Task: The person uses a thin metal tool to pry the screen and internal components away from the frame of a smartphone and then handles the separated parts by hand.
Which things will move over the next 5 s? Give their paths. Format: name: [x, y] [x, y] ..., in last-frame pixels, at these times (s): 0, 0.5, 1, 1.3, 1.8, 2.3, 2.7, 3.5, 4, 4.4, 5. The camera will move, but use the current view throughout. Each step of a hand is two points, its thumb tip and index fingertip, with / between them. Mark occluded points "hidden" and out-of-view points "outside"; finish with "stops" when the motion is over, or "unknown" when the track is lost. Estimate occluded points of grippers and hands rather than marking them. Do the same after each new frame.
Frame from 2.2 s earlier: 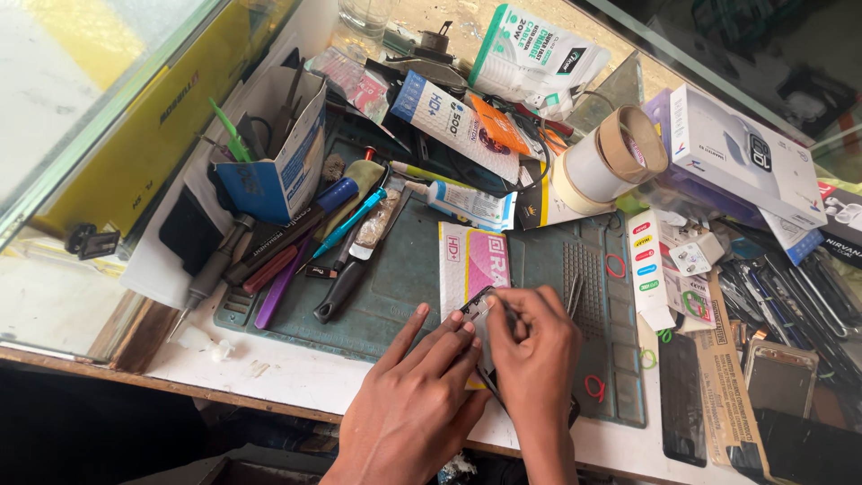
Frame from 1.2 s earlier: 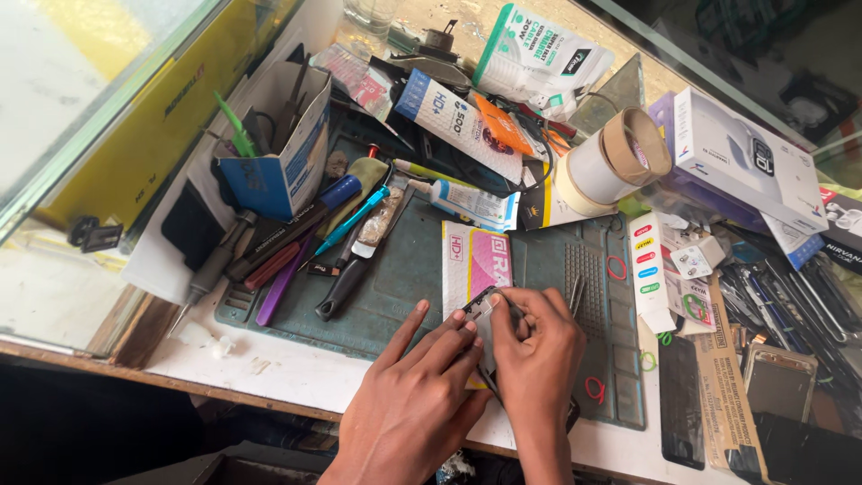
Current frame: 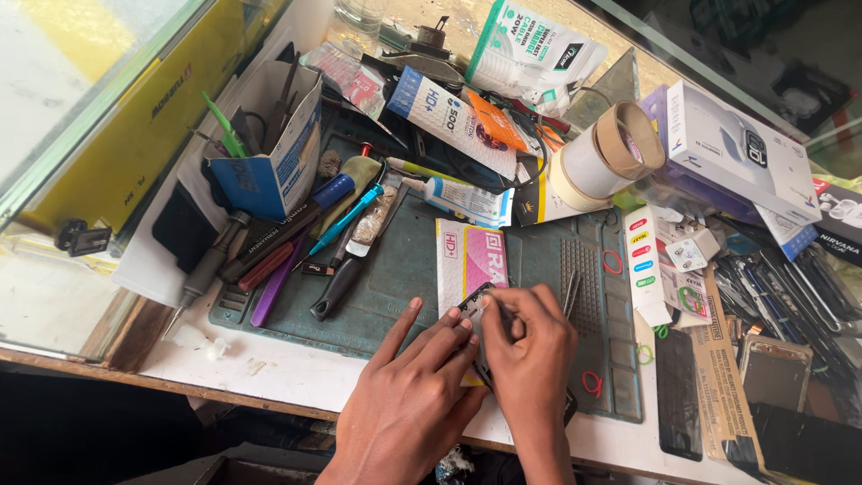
black smartphone frame: [486, 349] [492, 353] [510, 361] [511, 358] [515, 368] [507, 370] [497, 360] [489, 360] [493, 361] [495, 363] [500, 365]
small thin metal blade: [481, 300] [490, 296] [514, 286] [512, 289] [510, 293] [491, 298] [469, 306] [472, 304] [475, 305] [471, 308] [480, 312]
left hand: [478, 396]/[471, 343] [486, 400]/[473, 343] [479, 298]/[472, 299] [478, 303]/[483, 291] [475, 286]/[466, 281] [464, 393]/[462, 334] [467, 399]/[458, 329] [464, 395]/[455, 328] [465, 395]/[457, 326] [465, 398]/[455, 331] [458, 385]/[447, 349]
right hand: [490, 301]/[494, 296] [497, 293]/[503, 291] [521, 289]/[525, 287] [521, 290]/[524, 290] [518, 295]/[523, 296] [498, 296]/[504, 299] [479, 305]/[483, 304] [480, 304]/[484, 301] [480, 305]/[482, 303] [480, 307]/[482, 302] [485, 315]/[491, 312]

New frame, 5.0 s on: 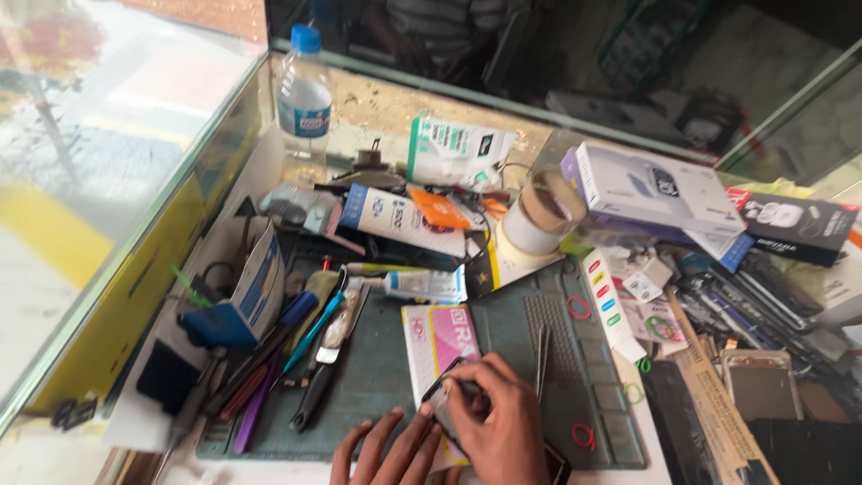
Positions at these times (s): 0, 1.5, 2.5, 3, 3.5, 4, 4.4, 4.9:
small thin metal blade: [444, 383] [429, 394] [424, 393] [423, 390] [452, 369] [450, 369] [447, 372] [463, 354]
left hand: [447, 457]/[430, 424] [444, 464]/[430, 421] [447, 465]/[428, 415] [441, 467]/[432, 417] [437, 475]/[436, 417] [447, 471]/[437, 417] [452, 478]/[435, 417] [437, 378]/[434, 377]
right hand: [449, 385]/[454, 381] [438, 396]/[442, 391] [433, 396]/[436, 389] [436, 389]/[443, 378] [455, 368]/[461, 363] [453, 370]/[459, 367] [452, 372]/[457, 371] [466, 357]/[471, 356]

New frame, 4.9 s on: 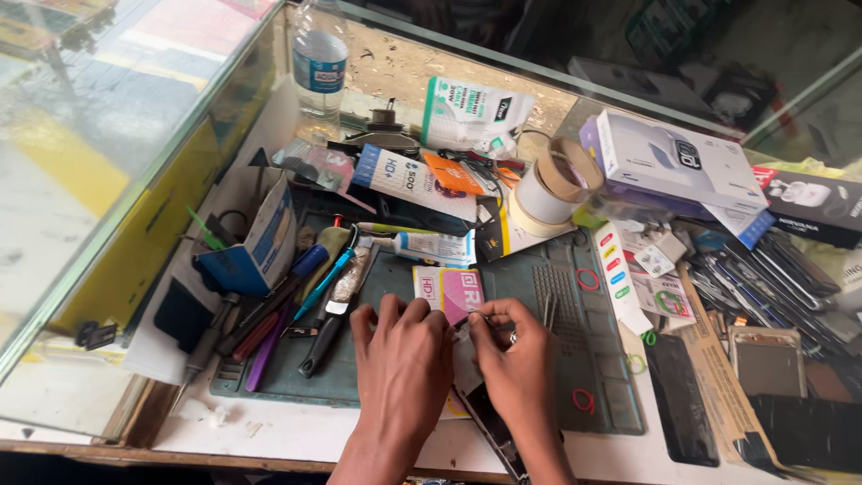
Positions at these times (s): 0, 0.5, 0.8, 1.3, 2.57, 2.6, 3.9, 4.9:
black smartphone frame: [481, 391] [490, 394] [488, 388] [478, 384] [486, 386] [484, 387] [477, 381] [466, 376]
small thin metal blade: [470, 315] [483, 316] [485, 319] [475, 318] [476, 317] [476, 318] [467, 323] [454, 325]
left hand: [444, 335]/[441, 334] [441, 355]/[424, 345] [471, 426]/[447, 366] [483, 442]/[455, 365] [486, 436]/[453, 361] [486, 436]/[452, 362] [486, 441]/[451, 368] [478, 428]/[454, 365]
right hand: [473, 317]/[478, 317] [483, 316]/[485, 317] [488, 322]/[491, 318] [478, 319]/[478, 311] [481, 316]/[484, 299] [481, 316]/[482, 297] [469, 323]/[473, 315] [460, 326]/[458, 316]

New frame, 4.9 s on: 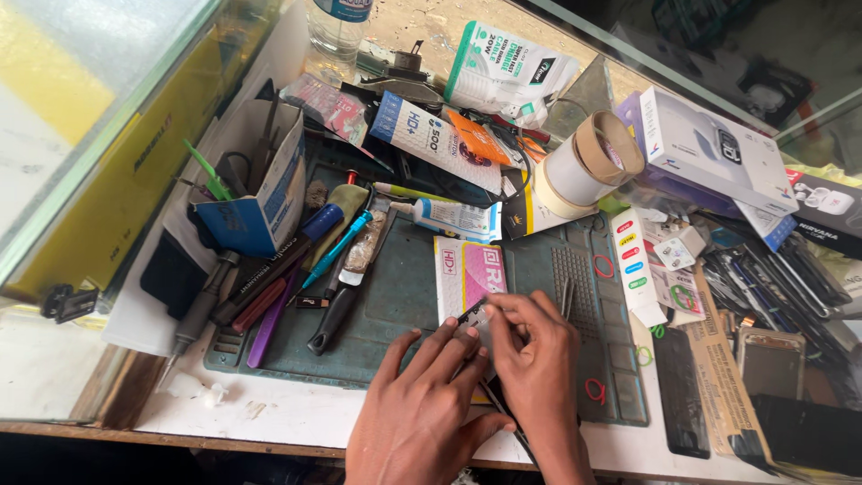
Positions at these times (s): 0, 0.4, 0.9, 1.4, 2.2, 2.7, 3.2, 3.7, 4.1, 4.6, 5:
black smartphone frame: [494, 369] [493, 368] [495, 366] [511, 381] [515, 385] [513, 380] [513, 388] [576, 408] [552, 397] [535, 393] [496, 369]
small thin metal blade: [483, 311] [487, 308] [486, 307] [510, 292] [525, 295] [529, 294] [534, 293] [722, 309] [584, 383] [575, 370] [546, 350]
left hand: [506, 427]/[480, 355] [506, 425]/[478, 353] [506, 422]/[480, 355] [498, 386]/[479, 337] [498, 285]/[484, 281] [492, 318]/[497, 299] [494, 315]/[493, 287] [562, 437]/[574, 322] [536, 413]/[514, 273] [508, 379]/[502, 315] [513, 405]/[485, 330]
right hand: [491, 313]/[489, 301] [496, 308]/[496, 298] [492, 308]/[489, 297] [511, 299]/[512, 291] [526, 301]/[524, 296] [528, 301]/[529, 292] [534, 302]/[536, 294] [702, 332]/[696, 326] [589, 393]/[592, 384] [570, 383]/[571, 371] [548, 359]/[539, 347]

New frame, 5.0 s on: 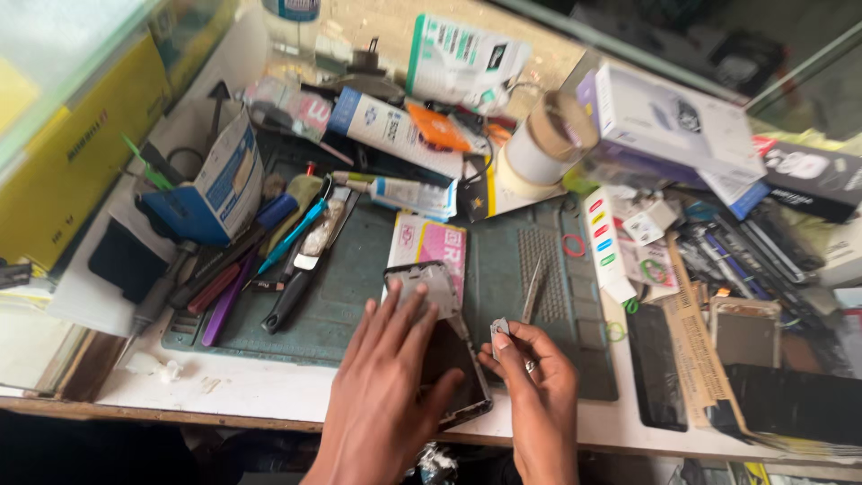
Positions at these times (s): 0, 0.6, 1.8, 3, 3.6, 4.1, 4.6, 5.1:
black smartphone frame: [439, 345] [437, 330] [434, 330] stops
small thin metal blade: [500, 329] [483, 319] [438, 251] [442, 251] [439, 255] [443, 261] [444, 266] [443, 269]
left hand: [456, 380]/[428, 308] [461, 417]/[443, 320] [465, 395]/[439, 324] [469, 397]/[441, 326] [463, 390]/[439, 323] [458, 393]/[438, 323] [448, 381]/[436, 322] [448, 391]/[433, 323]
right hand: [500, 337]/[495, 326] [484, 330]/[486, 312] [449, 258]/[443, 248] [450, 259]/[446, 247] [451, 263]/[445, 253] [450, 268]/[446, 257] [451, 274]/[446, 260] [451, 277]/[450, 263]

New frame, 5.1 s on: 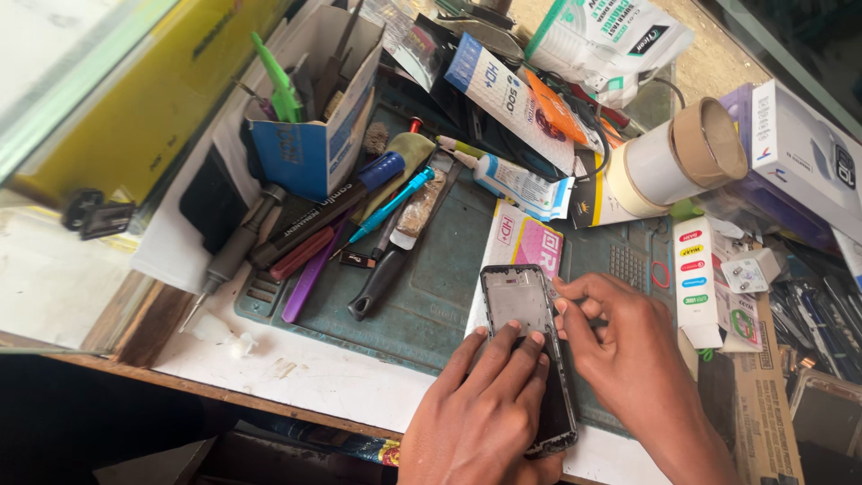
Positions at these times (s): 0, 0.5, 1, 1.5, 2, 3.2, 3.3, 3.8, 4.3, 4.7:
small thin metal blade: [555, 295] [555, 287] [555, 288] [552, 293] [558, 318] [569, 380] [572, 387] [576, 403] [577, 417] [578, 419]
left hand: [542, 441]/[535, 357] [543, 446]/[533, 356] [542, 447]/[534, 358] [550, 456]/[532, 359] [552, 455]/[536, 355] [552, 461]/[535, 359] [552, 459]/[536, 359] [555, 464]/[535, 366] stops
right hand: [565, 308]/[564, 291] [567, 302]/[558, 281] [564, 302]/[556, 280] [565, 309]/[555, 289] [571, 332]/[565, 312] [575, 386]/[574, 376] [579, 394]/[574, 380] [584, 419]/[578, 399] [588, 426]/[578, 411] [592, 432]/[580, 416]

